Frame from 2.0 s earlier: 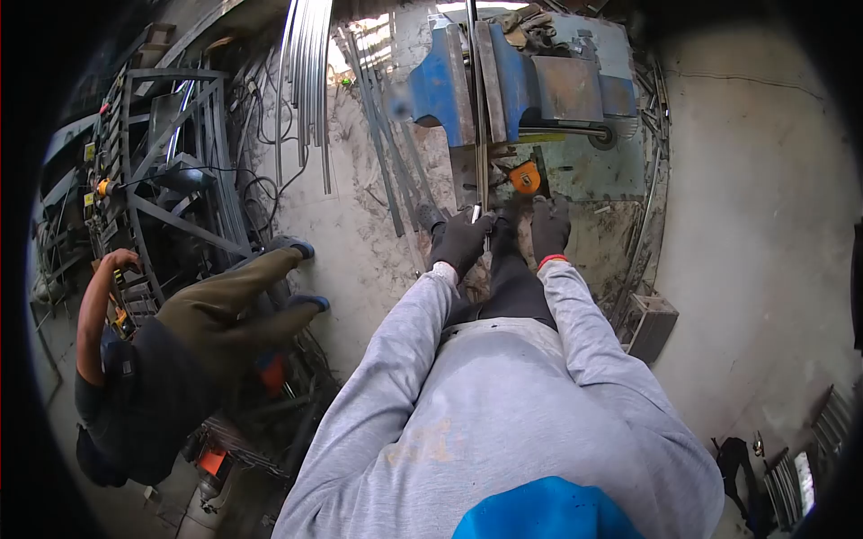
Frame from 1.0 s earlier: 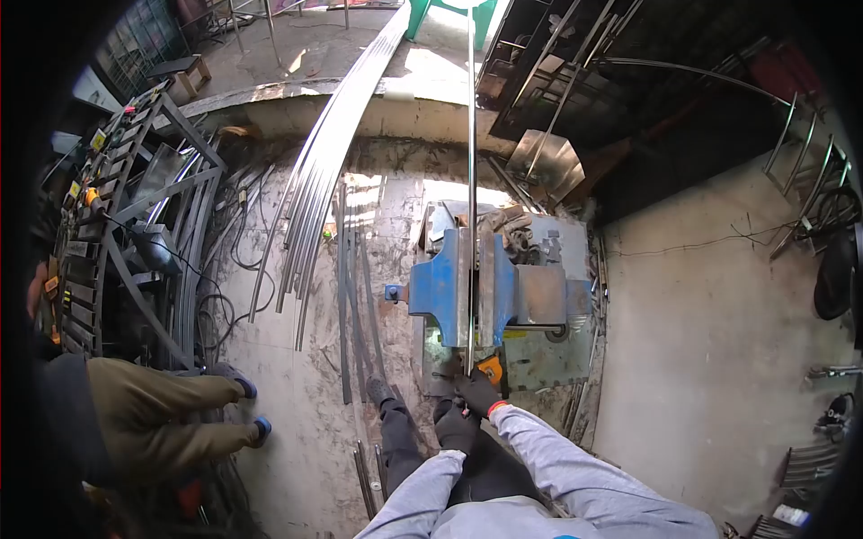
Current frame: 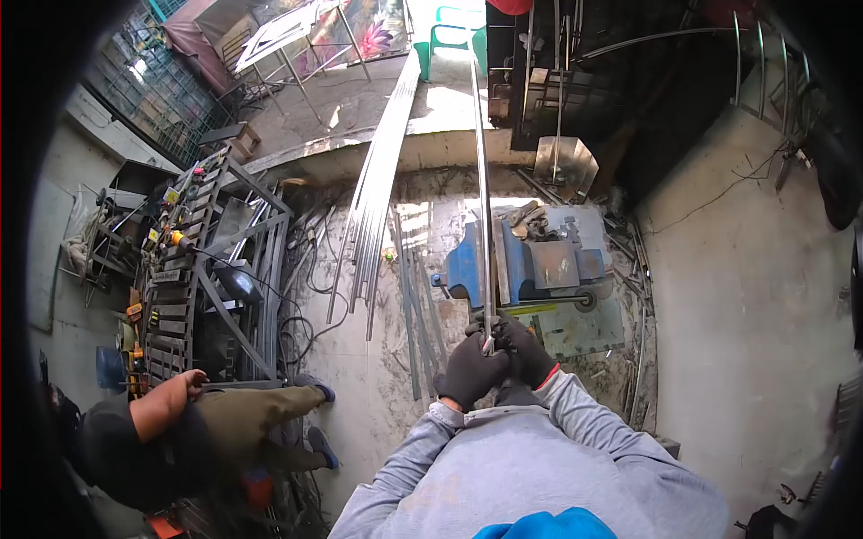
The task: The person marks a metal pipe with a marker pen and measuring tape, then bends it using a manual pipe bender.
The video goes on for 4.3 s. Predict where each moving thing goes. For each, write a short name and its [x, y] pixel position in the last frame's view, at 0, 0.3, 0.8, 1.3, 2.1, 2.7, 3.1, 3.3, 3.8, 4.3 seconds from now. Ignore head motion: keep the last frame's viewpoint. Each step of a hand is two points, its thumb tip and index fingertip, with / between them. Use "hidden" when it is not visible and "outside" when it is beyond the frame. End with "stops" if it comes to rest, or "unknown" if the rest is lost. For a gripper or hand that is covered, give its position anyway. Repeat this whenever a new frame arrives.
long shiny steel pipe: [483, 182] [493, 168] [505, 76] [503, 56] [517, 80] [498, 100] [501, 91] [499, 93] [501, 94] [515, 76]
white marker pen: [487, 345] [480, 312] [414, 335] [411, 324] [388, 319] [338, 269] [348, 246] [357, 228] [362, 229] [353, 197]
left hand: [500, 351]/[493, 349] [498, 315]/[505, 326] [426, 342]/[446, 341] [426, 333]/[441, 332] [363, 307]/[403, 300] [312, 275]/[367, 238] [354, 263]/[397, 222] [377, 252]/[399, 218] [392, 249]/[401, 223] [402, 231]/[406, 200]
right hand: [492, 343]/[479, 326] [521, 268]/[482, 261] [506, 138]/[444, 136] [511, 110]/[421, 115] [530, 130]/[472, 117] [459, 211]/[451, 166] [487, 195]/[483, 159] [477, 210]/[466, 175] [476, 209]/[467, 170] [468, 189]/[440, 143]

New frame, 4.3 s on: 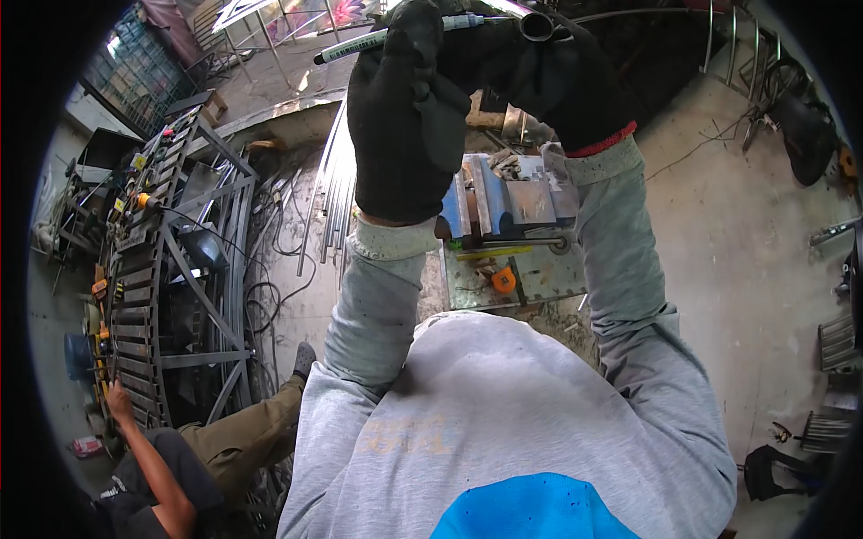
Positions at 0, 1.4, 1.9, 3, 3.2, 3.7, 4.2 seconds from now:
long shiny steel pipe: [512, 9] [507, 16] [510, 51] [503, 176] [507, 183] [513, 181] [513, 179]
white marker pen: [401, 36] [418, 46] [431, 96] [458, 216] [464, 220] stops
left hand: [442, 67]/[447, 45] [446, 59]/[455, 39] [453, 114]/[462, 97] [488, 217]/[490, 210] [499, 221]/[497, 216] [497, 246]/[504, 223] [506, 232]/[505, 221]
right hand: [506, 35]/[481, 9] [522, 55]/[510, 29] [514, 97]/[511, 78] [489, 211]/[491, 180] [501, 202]/[491, 184] stops

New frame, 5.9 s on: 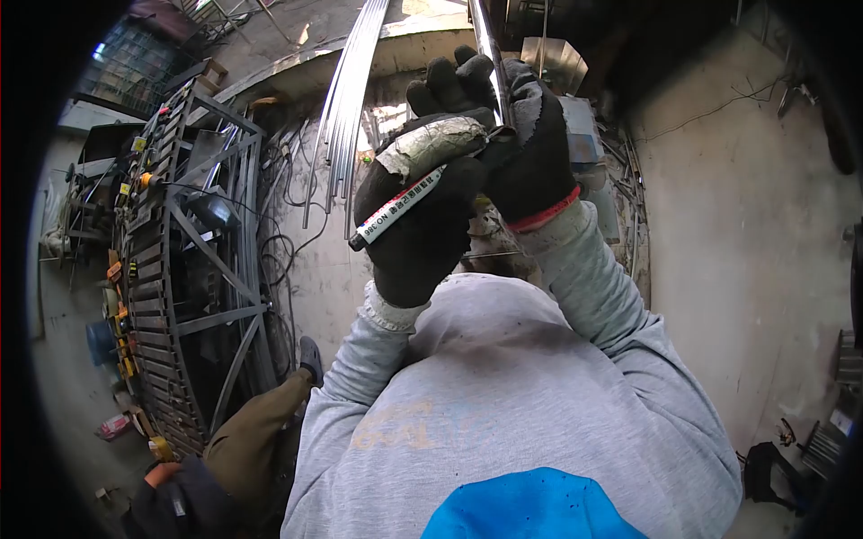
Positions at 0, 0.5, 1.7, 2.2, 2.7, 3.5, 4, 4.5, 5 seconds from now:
long shiny steel pipe: [489, 51] [486, 37] outside outside outside outside outside outside outside
white marker pen: [419, 193] [427, 193] [393, 84] [372, 32] [387, 26] [383, 54] [386, 51] [379, 43] [381, 33]
left hand: [448, 196]/[450, 152] [433, 190]/[454, 136] [463, 76]/[426, 15] outside outside [455, 40]/outside [477, 15]/outside [455, 6]/outside [471, 6]/outside
right hand: [516, 94]/[481, 63] [542, 70]/[477, 65] [449, 5]/outside outside outside outside outside outside outside

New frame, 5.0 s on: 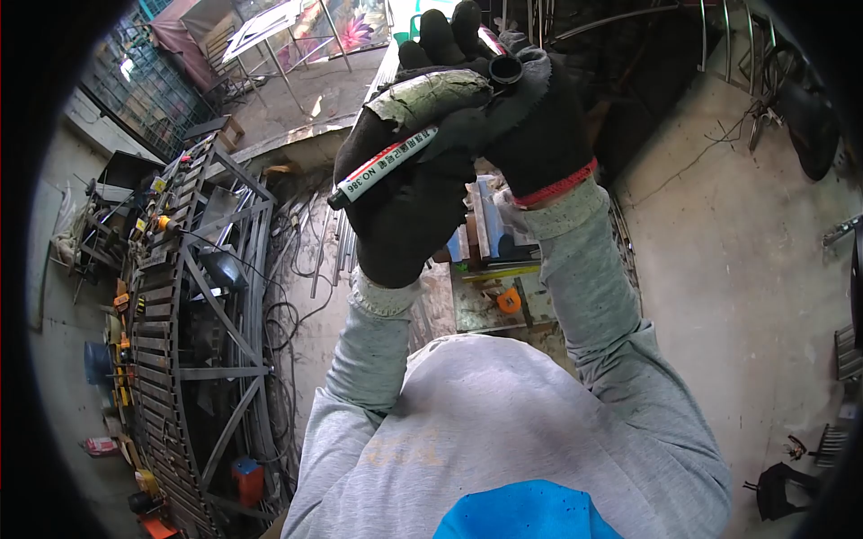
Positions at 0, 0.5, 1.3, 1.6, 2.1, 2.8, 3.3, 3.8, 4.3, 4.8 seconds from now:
long shiny steel pipe: [494, 44] outside hidden hidden hidden hidden hidden [479, 133] [483, 202] [483, 224]
white marker pen: [405, 152] [381, 103] [406, 53] [409, 54] [406, 61] [406, 65] [405, 64] [280, 187] [426, 252] [442, 273]
left hand: [460, 134]/[447, 99] [446, 69]/[420, 24] [457, 35]/outside [467, 32]/outside [361, 34]/outside [300, 41]/[361, 17] [412, 26]/outside [284, 194]/[290, 131] [445, 253]/[446, 236] [470, 277]/[469, 272]
right hand: [436, 103]/[444, 65] [439, 26]/outside unknown

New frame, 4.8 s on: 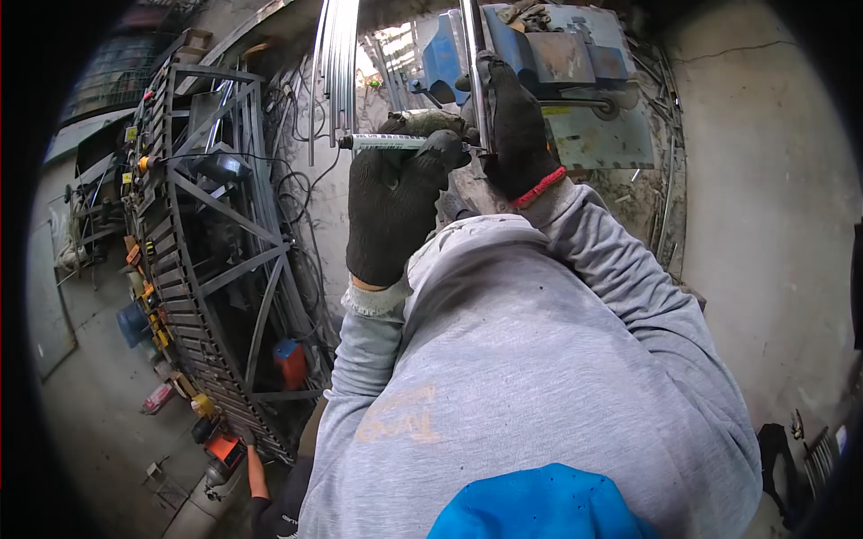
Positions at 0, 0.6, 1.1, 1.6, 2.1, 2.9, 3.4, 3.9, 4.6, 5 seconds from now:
long shiny steel pipe: [476, 61] [479, 61] [478, 63] [477, 60] [476, 60] [465, 54] [485, 64] [480, 61] [475, 55] [403, 9]
white marker pen: [407, 143] [417, 145] [414, 146] [414, 149] [411, 148] [346, 154] [337, 177] [349, 173] [344, 176] [326, 173]
left hand: [450, 144]/[452, 135] [460, 144]/[463, 137] [457, 142]/[460, 131] [460, 142]/[461, 128] [458, 143]/[459, 130] [363, 144]/[385, 128] [358, 184]/[360, 155] [352, 168]/[374, 151] [357, 183]/[369, 151] [343, 177]/[356, 146]
right hand: [464, 109]/[466, 79] [473, 112]/[472, 83] [474, 96]/[470, 86] [480, 90]/[467, 83] [482, 89]/[467, 84] [493, 66]/[446, 80] [509, 92]/[474, 105] [505, 105]/[467, 109] [512, 100]/[467, 106] outside

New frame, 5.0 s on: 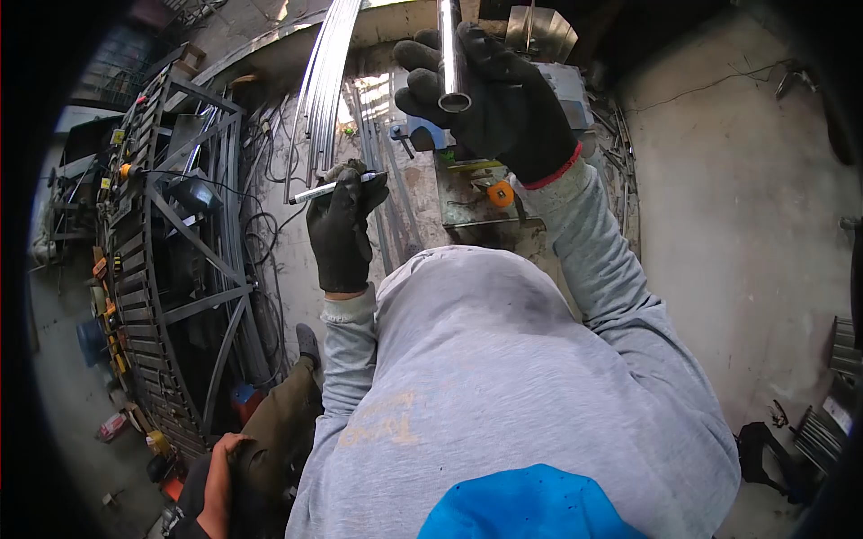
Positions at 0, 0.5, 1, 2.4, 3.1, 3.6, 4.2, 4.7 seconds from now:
long shiny steel pipe: [449, 47] outside [466, 35] [468, 71] [468, 76] outside hidden hidden
white marker pen: [333, 187] [330, 178] [337, 100] [397, 136] [396, 138] [304, 139] [302, 158] [327, 153]
left hand: [351, 191]/[362, 167] [338, 172]/[355, 150] [372, 117]/[383, 74] [448, 142]/[450, 118] [443, 146]/[449, 133] [333, 137]/[343, 100] [309, 146]/[336, 116] [332, 143]/[363, 116]
right hand: [496, 36]/[429, 29] outside [499, 44]/[437, 43] [476, 116]/[453, 95] [497, 88]/[451, 87] outside unknown

